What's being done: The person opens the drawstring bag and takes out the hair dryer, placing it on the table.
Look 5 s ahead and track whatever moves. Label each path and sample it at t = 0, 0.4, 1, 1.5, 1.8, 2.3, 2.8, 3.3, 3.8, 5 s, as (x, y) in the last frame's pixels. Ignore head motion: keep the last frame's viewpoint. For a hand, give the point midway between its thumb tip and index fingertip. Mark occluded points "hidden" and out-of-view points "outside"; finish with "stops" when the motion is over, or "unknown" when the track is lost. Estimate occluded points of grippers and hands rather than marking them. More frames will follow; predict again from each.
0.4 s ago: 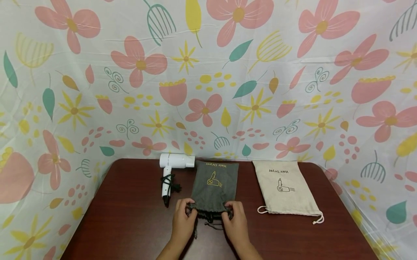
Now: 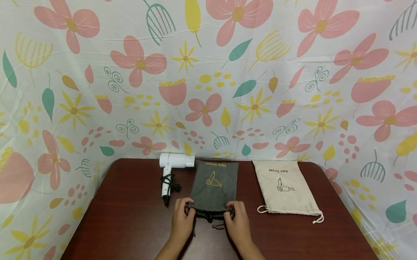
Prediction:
left hand: (200, 205) (198, 204) (195, 205) (192, 204) (191, 204) (190, 205) (202, 215) (207, 216) (207, 205) (213, 198)

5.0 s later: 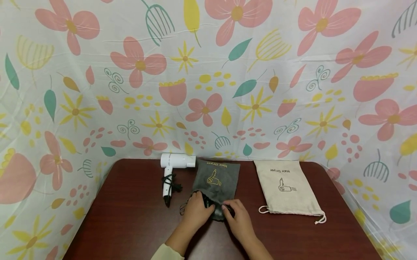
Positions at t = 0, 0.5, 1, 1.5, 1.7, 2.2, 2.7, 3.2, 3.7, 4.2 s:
gray drawstring bag: (215, 186) (215, 185) (215, 185) (215, 185) (214, 185) (213, 187) (215, 189) (217, 191) (219, 192) (221, 194)
dark green hair dryer: (208, 203) (209, 200) (208, 200) (204, 197) (202, 197) (199, 198) (199, 201) (199, 205) (199, 207) (199, 209)
left hand: (214, 198) (214, 196) (213, 195) (209, 192) (208, 191) (208, 192) (206, 195) (208, 197) (210, 198) (213, 200)
right hand: (229, 206) (228, 207) (228, 206) (228, 205) (227, 206) (230, 202) (247, 192) (249, 191) stops

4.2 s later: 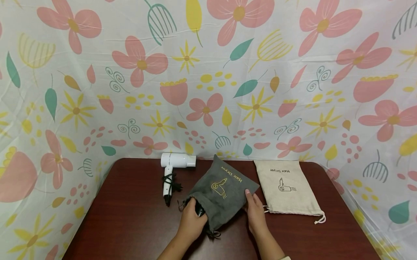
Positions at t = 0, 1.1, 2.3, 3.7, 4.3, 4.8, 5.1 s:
gray drawstring bag: (221, 194) (223, 197) (228, 197) (237, 196) (239, 196) stops
left hand: (213, 200) (213, 208) (211, 210) stops
right hand: (252, 189) (260, 189) (270, 186) (279, 184) (284, 181) (284, 178) (280, 179)

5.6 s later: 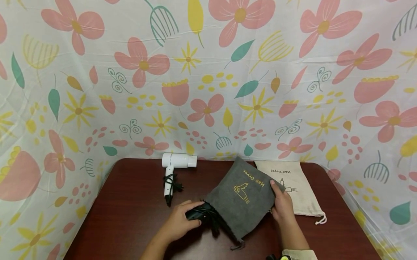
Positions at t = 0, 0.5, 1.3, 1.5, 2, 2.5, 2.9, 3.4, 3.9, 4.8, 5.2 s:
gray drawstring bag: (242, 196) (243, 196) (246, 193) (247, 193) (249, 192) (250, 192) (251, 192) stops
dark green hair dryer: (208, 211) (208, 209) (210, 207) (210, 207) (211, 206) (213, 206) (213, 206) (215, 207) (216, 207) (214, 205) (212, 203)
left hand: (210, 212) (209, 212) (208, 211) (207, 211) (206, 210) (206, 211) (206, 211) (207, 213) (206, 214) (201, 212) (200, 210)
right hand: (277, 180) (280, 178) (284, 178) (285, 178) (287, 178) (290, 177) (291, 176) (292, 175) (293, 175) (294, 174) (286, 176)

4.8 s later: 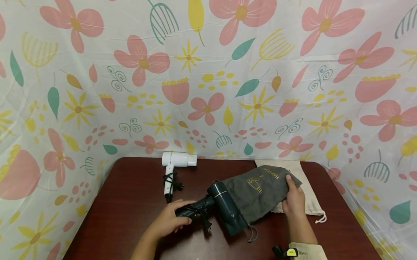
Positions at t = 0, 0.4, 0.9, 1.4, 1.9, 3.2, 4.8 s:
gray drawstring bag: (256, 191) (254, 190) (252, 193) (252, 193) (252, 193) (266, 194) (277, 189)
dark green hair dryer: (214, 204) (213, 202) (210, 199) (208, 195) (205, 191) (207, 183) (209, 182)
left hand: (201, 211) (200, 209) (198, 208) (195, 205) (196, 204) (202, 198) (207, 193)
right hand: (294, 173) (286, 175) (281, 188) (277, 196) (270, 203) (293, 190) (310, 178)

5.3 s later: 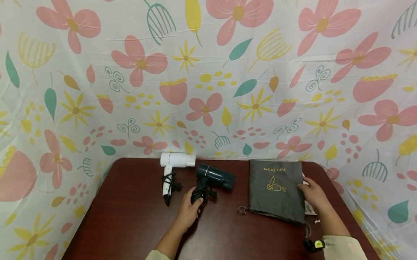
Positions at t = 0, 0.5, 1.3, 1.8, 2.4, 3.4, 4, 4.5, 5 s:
gray drawstring bag: (276, 189) (276, 189) (280, 187) (283, 186) stops
dark green hair dryer: (207, 181) (207, 178) (209, 172) (208, 170) stops
right hand: (308, 179) (309, 186) (311, 178) (314, 176) (312, 182) (282, 203) (279, 204) stops

